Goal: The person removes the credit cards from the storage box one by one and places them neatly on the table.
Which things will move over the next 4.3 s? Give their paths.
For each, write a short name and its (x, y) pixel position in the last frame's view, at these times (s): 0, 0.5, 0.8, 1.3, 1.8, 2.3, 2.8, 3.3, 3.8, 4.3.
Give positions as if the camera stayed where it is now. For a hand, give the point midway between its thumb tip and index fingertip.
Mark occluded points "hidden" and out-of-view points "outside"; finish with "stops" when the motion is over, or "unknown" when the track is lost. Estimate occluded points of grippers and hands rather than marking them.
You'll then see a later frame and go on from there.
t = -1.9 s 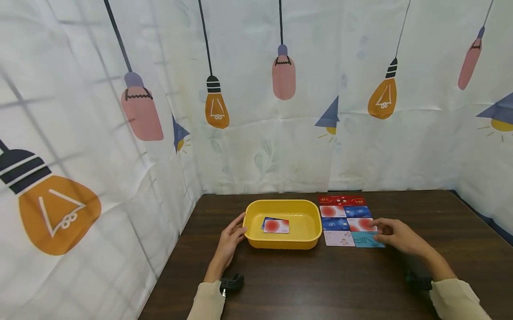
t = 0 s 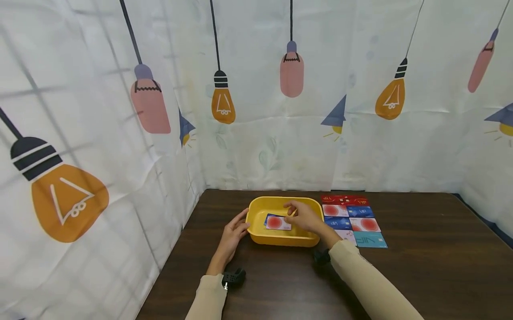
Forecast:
white card with red circle: (279, 223) (279, 223) (278, 223) (278, 223) (278, 222) (278, 219) (278, 214) (278, 209) (284, 205) (295, 207)
right hand: (277, 216) (276, 224) (279, 227) (279, 227) (278, 226) (277, 221) (277, 215) (278, 210) (284, 206) (296, 207)

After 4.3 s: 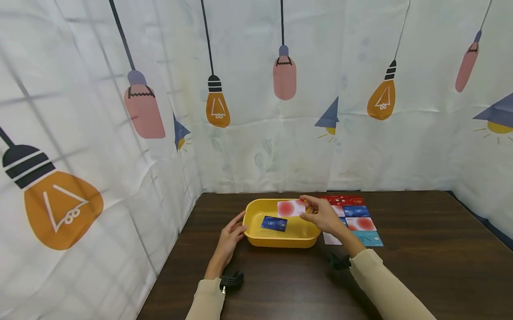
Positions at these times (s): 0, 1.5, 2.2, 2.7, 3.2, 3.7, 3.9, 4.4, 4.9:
white card with red circle: (291, 208) (328, 228) (338, 235) (340, 244) (342, 249) stops
right hand: (292, 209) (331, 228) (341, 235) (343, 244) (344, 249) (345, 255) stops

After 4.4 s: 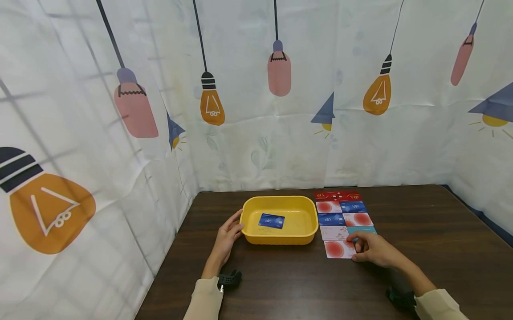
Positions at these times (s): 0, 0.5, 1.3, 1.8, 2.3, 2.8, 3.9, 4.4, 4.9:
right hand: (343, 253) (343, 253) (333, 239) (303, 222) (282, 214) (275, 211) (271, 219) (272, 224) (273, 226)

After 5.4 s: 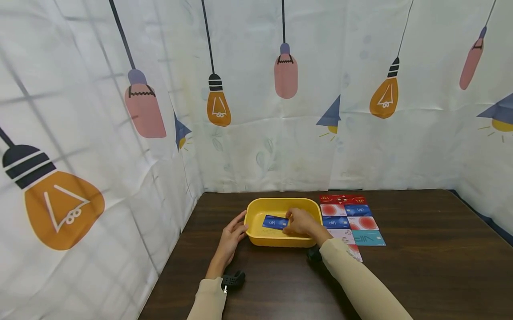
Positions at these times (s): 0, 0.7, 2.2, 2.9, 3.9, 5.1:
blue VIP card: (276, 223) (277, 225) (275, 219) (267, 229) (269, 227) (286, 216)
right hand: (277, 227) (279, 230) (276, 220) (275, 218) (259, 229) (283, 213)

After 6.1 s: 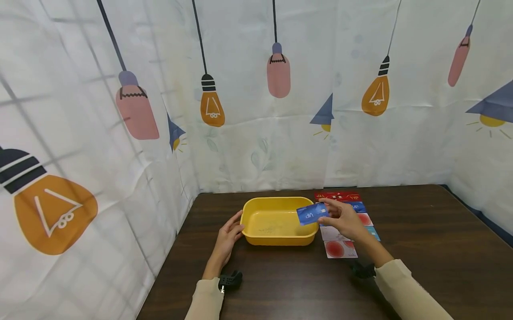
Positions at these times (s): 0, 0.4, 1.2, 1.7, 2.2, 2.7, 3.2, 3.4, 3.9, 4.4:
blue VIP card: (313, 213) (327, 218) (355, 232) (366, 239) (373, 247) (372, 250) stops
right hand: (312, 211) (328, 217) (357, 230) (367, 237) (374, 245) (373, 250) stops

